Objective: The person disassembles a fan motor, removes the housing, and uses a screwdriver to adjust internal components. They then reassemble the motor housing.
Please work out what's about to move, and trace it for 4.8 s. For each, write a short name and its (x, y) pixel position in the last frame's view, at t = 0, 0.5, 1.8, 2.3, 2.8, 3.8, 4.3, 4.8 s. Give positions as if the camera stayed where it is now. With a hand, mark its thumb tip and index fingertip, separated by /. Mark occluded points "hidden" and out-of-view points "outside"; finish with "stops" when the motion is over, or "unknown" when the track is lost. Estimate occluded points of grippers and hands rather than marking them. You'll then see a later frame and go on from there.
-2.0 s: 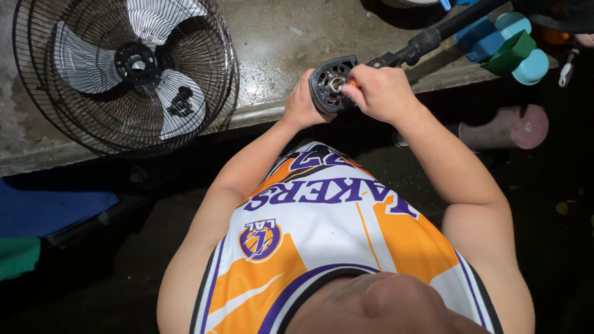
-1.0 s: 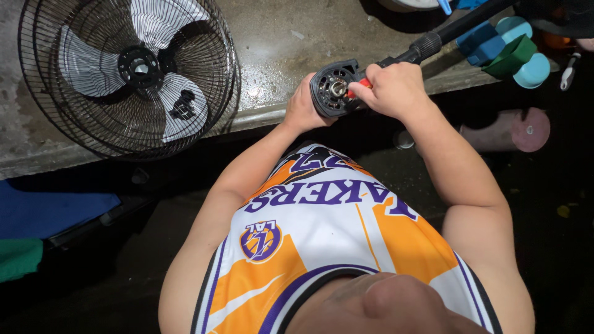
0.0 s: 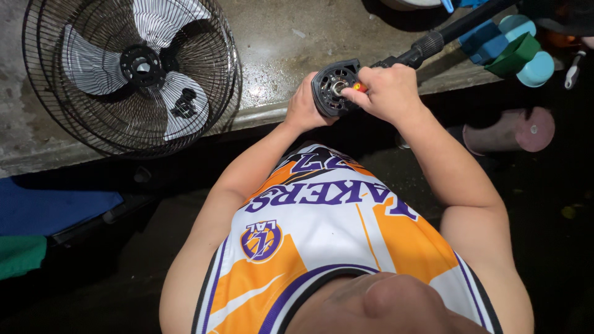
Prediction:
black fan motor head on stand pole: (336, 87) (335, 88) (338, 89) (338, 89) (338, 87) (332, 83) (333, 78) (340, 76)
red and yellow screwdriver: (357, 87) (354, 93) (356, 91) (359, 88) (362, 89) (348, 80) (355, 80) (507, 33)
right hand: (344, 95)/(367, 87) (355, 99)/(362, 90) (355, 96)/(360, 85) (352, 94)/(365, 87) (355, 93)/(375, 89) (342, 89)/(350, 72) (352, 86)/(356, 70) (534, 24)/(521, 24)

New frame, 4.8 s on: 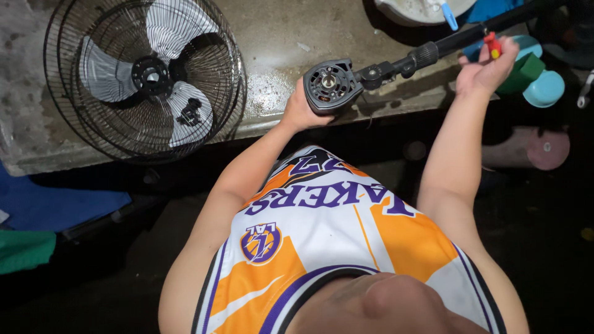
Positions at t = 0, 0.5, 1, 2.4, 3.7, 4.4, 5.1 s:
black fan motor head on stand pole: (331, 85) (343, 84) (357, 89) (361, 86) (373, 77) (365, 80) (374, 77)
red and yellow screwdriver: (492, 44) (510, 3) outside (517, 27) (526, 11) (508, 28) (471, 52)
left hand: (332, 115)/(312, 72) (344, 115)/(325, 68) (354, 111)/(337, 70) (362, 110)/(339, 67) (375, 99)/(361, 54) (369, 104)/(349, 62) (372, 104)/(352, 63)
right hand: (517, 35)/(505, 35) outside outside outside outside outside (492, 22)/(493, 22)

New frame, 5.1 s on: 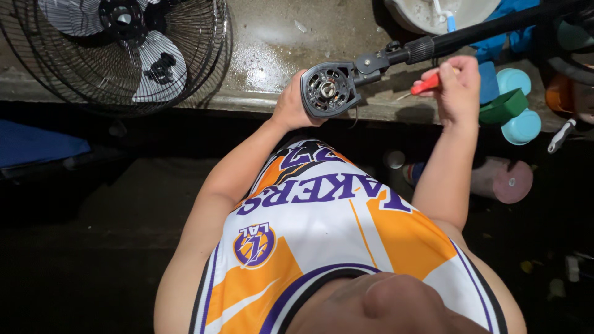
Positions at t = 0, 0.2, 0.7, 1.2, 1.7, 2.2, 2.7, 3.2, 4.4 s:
red and yellow screwdriver: (423, 86) (407, 66) (445, 67) (448, 65) (451, 68) (445, 68) (441, 90) (402, 61) (344, 92)
right hand: (446, 61)/(447, 61) (428, 46)/(431, 46) (481, 36)/(462, 31) (481, 25)/(465, 27) (484, 22)/(475, 37) (473, 19)/(464, 35) (454, 60)/(459, 64) (406, 51)/(417, 44) (342, 93)/(343, 85)

